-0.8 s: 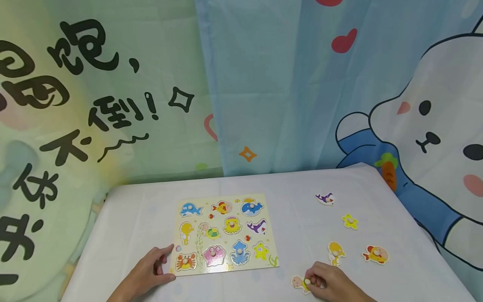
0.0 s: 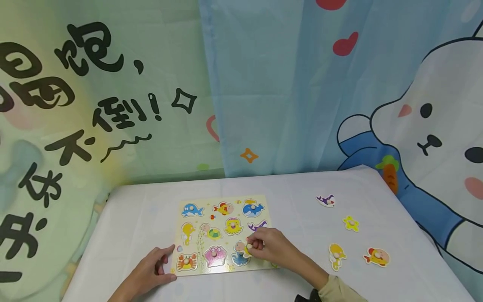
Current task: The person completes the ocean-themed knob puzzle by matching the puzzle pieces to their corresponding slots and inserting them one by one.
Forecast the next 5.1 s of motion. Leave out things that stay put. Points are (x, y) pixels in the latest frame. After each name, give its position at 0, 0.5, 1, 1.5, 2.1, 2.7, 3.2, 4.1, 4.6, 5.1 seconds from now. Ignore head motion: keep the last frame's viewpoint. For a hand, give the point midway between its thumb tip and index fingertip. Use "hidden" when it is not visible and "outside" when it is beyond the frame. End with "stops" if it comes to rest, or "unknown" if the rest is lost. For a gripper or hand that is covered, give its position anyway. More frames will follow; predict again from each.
green turtle puzzle piece: (246, 249) (215, 235) (211, 231) stops
yellow seahorse puzzle piece: (337, 255) (337, 255) (337, 255) (337, 255) (337, 255) (337, 255) (337, 255) (336, 255) (333, 256) (282, 237)
right hand: (259, 246) (229, 231) (223, 229) (224, 229) (225, 231) (224, 226) (284, 223) (341, 252) (338, 252) (289, 235)

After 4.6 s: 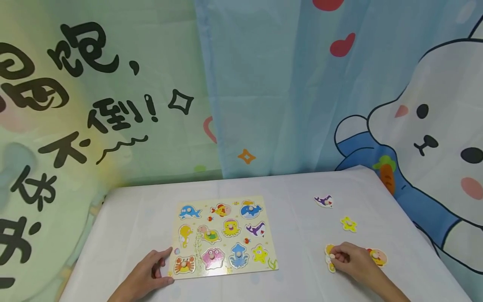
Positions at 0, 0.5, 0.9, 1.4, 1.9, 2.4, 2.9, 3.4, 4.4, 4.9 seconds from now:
yellow seahorse puzzle piece: (331, 257) (280, 239) (213, 238) (192, 235) (184, 236) stops
right hand: (336, 252) (287, 236) (226, 236) (205, 233) (198, 236) (198, 235) (196, 234) (196, 235) (246, 230) (356, 225)

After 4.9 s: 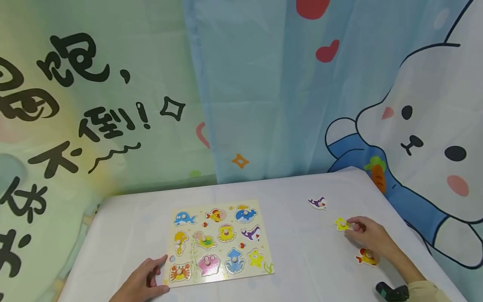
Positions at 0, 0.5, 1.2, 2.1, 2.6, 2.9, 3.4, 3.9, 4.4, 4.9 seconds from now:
yellow starfish puzzle piece: (342, 224) (342, 223) (338, 221) (262, 254) (255, 257) stops
right hand: (349, 224) (349, 222) (343, 219) (272, 251) (266, 255) (265, 255) (266, 257) (267, 255) (266, 256) (262, 254)

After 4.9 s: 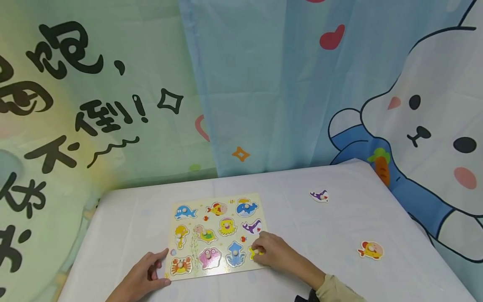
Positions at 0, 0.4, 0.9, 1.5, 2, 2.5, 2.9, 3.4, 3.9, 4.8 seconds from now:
purple whale puzzle piece: (319, 195) (319, 195) (319, 196) (319, 197) (263, 218) (252, 228) stops
right hand: (262, 248) (293, 199) (327, 193) (327, 196) (277, 217) (265, 228) (264, 229) (262, 228) (287, 221) (374, 246)

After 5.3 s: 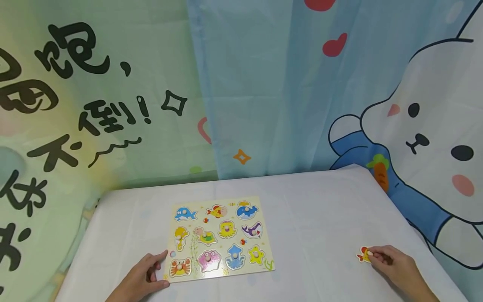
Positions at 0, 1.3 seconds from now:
red and yellow fish puzzle piece: (368, 255) (216, 210)
right hand: (375, 251) (233, 206)

